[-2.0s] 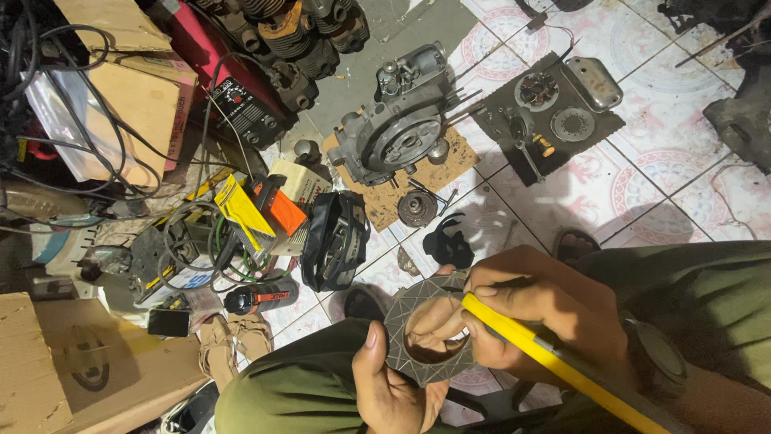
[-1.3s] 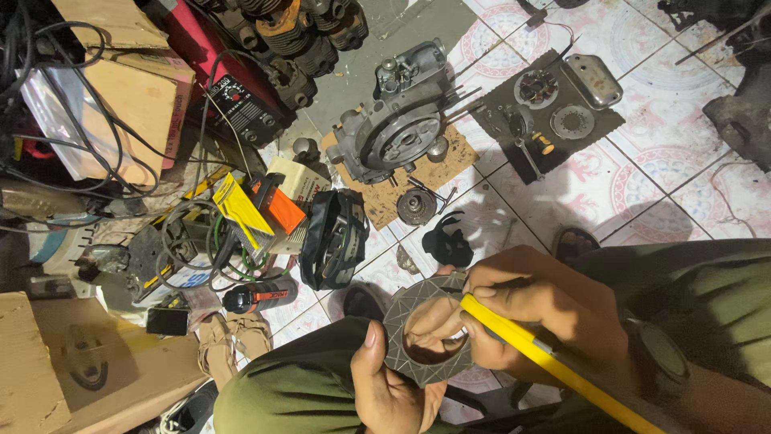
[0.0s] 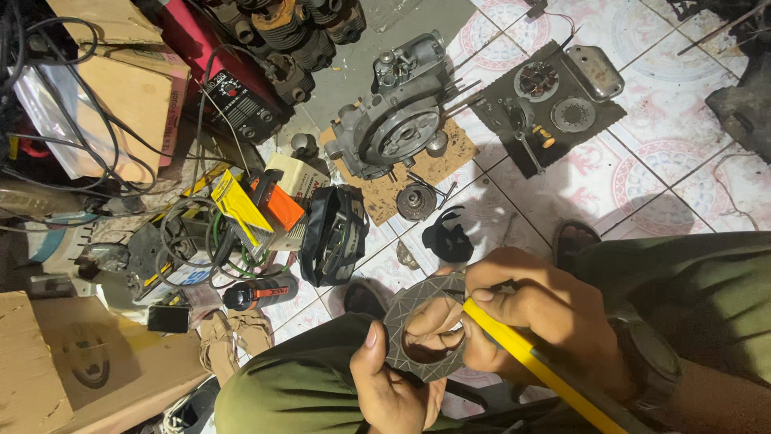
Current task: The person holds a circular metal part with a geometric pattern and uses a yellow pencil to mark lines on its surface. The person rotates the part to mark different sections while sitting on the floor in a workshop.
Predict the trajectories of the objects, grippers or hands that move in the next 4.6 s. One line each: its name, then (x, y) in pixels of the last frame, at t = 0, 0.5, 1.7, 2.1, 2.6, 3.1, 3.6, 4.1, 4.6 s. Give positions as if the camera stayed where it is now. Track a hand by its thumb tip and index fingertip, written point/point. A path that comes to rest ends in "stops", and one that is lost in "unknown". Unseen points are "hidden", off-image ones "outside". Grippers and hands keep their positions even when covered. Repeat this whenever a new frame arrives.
yellow-handled blade tool: (542, 368) (546, 371) (560, 371) (564, 368) (553, 371) (554, 371) (556, 370) stops
left hand: (374, 336)/(452, 314) (373, 338)/(443, 320) (374, 337)/(428, 353) (374, 332)/(446, 335) (376, 331)/(452, 305) (375, 339)/(454, 308) (377, 335)/(452, 303) (375, 340)/(442, 317) (375, 337)/(448, 320)
right hand: (467, 320)/(486, 311) (488, 306)/(477, 315) (475, 319)/(487, 314) (464, 316)/(481, 303) (465, 306)/(481, 308) (473, 306)/(483, 312) (465, 321)/(485, 311) (467, 313)/(489, 315) (475, 318)/(490, 311)

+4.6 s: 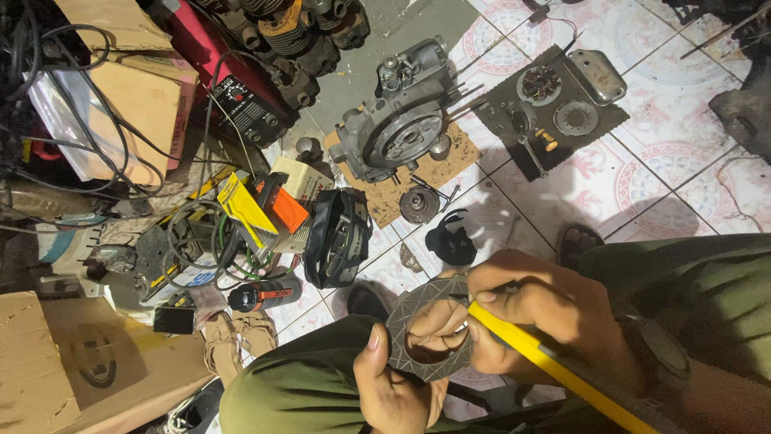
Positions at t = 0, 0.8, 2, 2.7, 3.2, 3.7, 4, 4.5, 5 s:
dark patterned clutch plate ring: (435, 328) (434, 328) (436, 325) (436, 324) (435, 321) (443, 318) (437, 313) (444, 309) (440, 303)
yellow-handled blade tool: (559, 369) (573, 374) (584, 374) (586, 370) (577, 373) (657, 316) (597, 287) (555, 299) (572, 277)
left hand: (378, 336)/(450, 320) (379, 336)/(462, 319) (382, 333)/(450, 302) (383, 328)/(451, 303) (380, 330)/(450, 291) (378, 312)/(461, 268) (372, 313)/(444, 268) (381, 300)/(457, 299) (372, 297)/(426, 293)
right hand: (476, 316)/(490, 309) (480, 307)/(500, 320) (477, 317)/(499, 307) (476, 325)/(490, 299) (477, 321)/(488, 301) (568, 298)/(548, 261) (514, 256)/(494, 226) (464, 272)/(467, 267) (470, 267)/(477, 271)

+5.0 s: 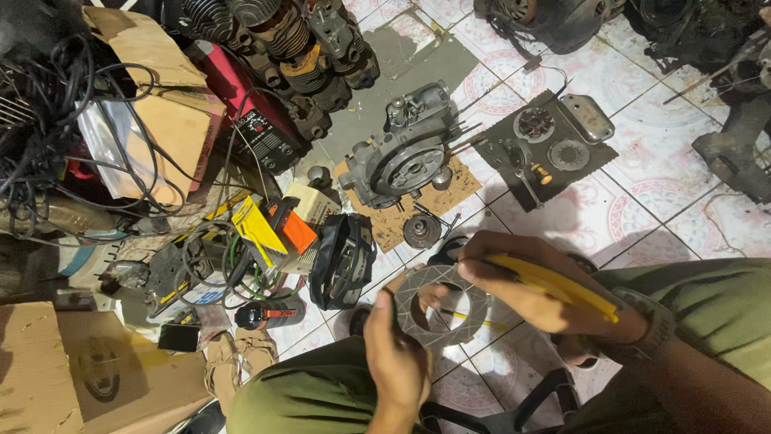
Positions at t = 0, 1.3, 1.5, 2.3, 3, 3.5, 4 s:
dark patterned clutch plate ring: (438, 307) (445, 316) (445, 318) (440, 325) stops
yellow-handled blade tool: (552, 285) (589, 288) (599, 298) (577, 323) (579, 334) (590, 332) (582, 329)
left hand: (379, 300)/(427, 299) (384, 299)/(488, 308) (382, 302)/(467, 280) (383, 312)/(466, 291) (381, 316)/(442, 307) (379, 316)/(445, 333) (375, 316)/(434, 296)
right hand: (465, 275)/(471, 279) (501, 250)/(483, 228) (534, 258)/(502, 211) (477, 304)/(489, 280) (487, 313)/(493, 283) (485, 301)/(495, 281) (485, 304)/(491, 284)

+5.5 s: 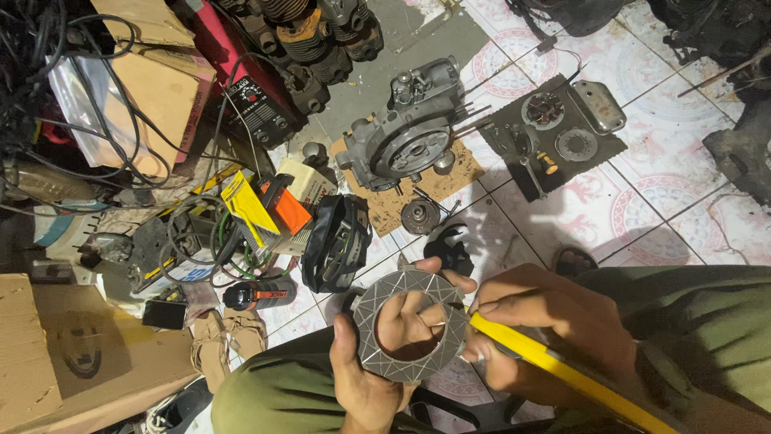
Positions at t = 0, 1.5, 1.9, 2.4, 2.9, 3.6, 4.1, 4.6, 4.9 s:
yellow-handled blade tool: (566, 371) (539, 375) (534, 372) (531, 370) (522, 373) (523, 377) stops
left hand: (337, 325)/(432, 279) (335, 329)/(428, 292) (334, 333)/(421, 304) (335, 334)/(423, 303) (340, 333)/(435, 281) (344, 338)/(434, 289) stops
right hand: (479, 347)/(489, 319) (468, 346)/(481, 326) (467, 348)/(475, 325) (462, 344)/(471, 324) (457, 342)/(467, 321) (466, 336)/(471, 336) (462, 335)/(476, 338) (466, 345)/(474, 336) (461, 348)/(476, 339)

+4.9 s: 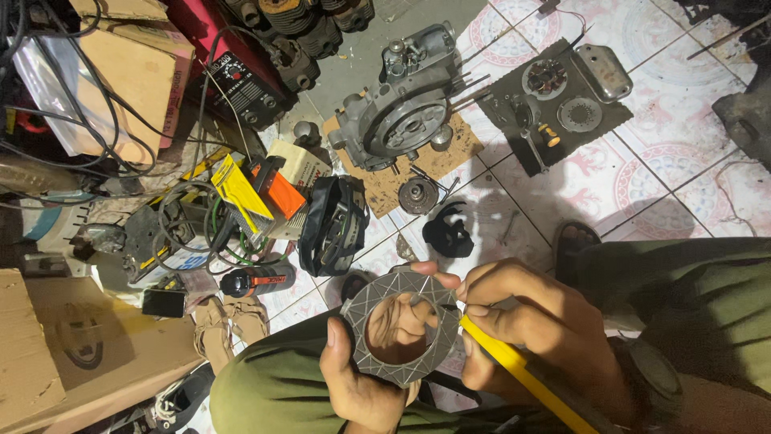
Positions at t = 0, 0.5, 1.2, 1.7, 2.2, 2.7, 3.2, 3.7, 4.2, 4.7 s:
yellow-handled blade tool: (528, 375) (532, 378) (535, 379) (537, 380) (539, 382) (540, 382) (533, 375) (540, 380) (551, 377) (555, 378)
left hand: (333, 331)/(429, 275) (334, 332)/(428, 278) (336, 331)/(432, 279) (330, 334)/(421, 287) (325, 334)/(408, 294) (326, 339)/(418, 298) (334, 339)/(429, 276) (335, 338)/(432, 277) (334, 339)/(434, 279) (332, 338)/(427, 286)
right hand: (460, 340)/(475, 331) (465, 339)/(480, 330) (473, 330)/(480, 329) (468, 337)/(480, 334) (471, 340)/(482, 332) (462, 348)/(480, 332) (460, 348)/(477, 328) (468, 338)/(482, 332) (465, 345)/(482, 326) (468, 329)/(487, 334)

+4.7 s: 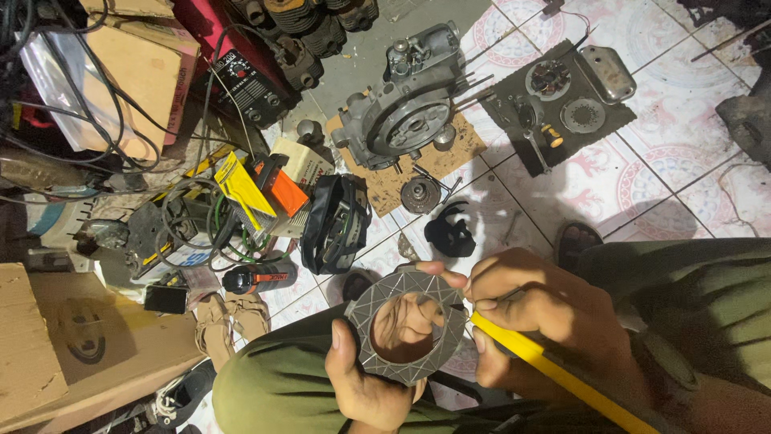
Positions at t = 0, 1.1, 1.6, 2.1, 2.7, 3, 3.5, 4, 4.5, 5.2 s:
left hand: (337, 332)/(431, 282) (333, 337)/(432, 275) (330, 330)/(422, 273) (331, 332)/(418, 289) (337, 333)/(432, 271) (333, 334)/(429, 271) (336, 340)/(430, 273) (334, 341)/(422, 299) (338, 346)/(427, 308) (334, 345)/(426, 278)
right hand: (472, 324)/(491, 329) (472, 335)/(498, 335) (475, 335)/(470, 319) (468, 341)/(488, 327) (475, 335)/(498, 328) (471, 342)/(496, 334) (474, 350)/(497, 332) (478, 334)/(476, 325) (472, 337)/(487, 325) (481, 351)/(498, 335)

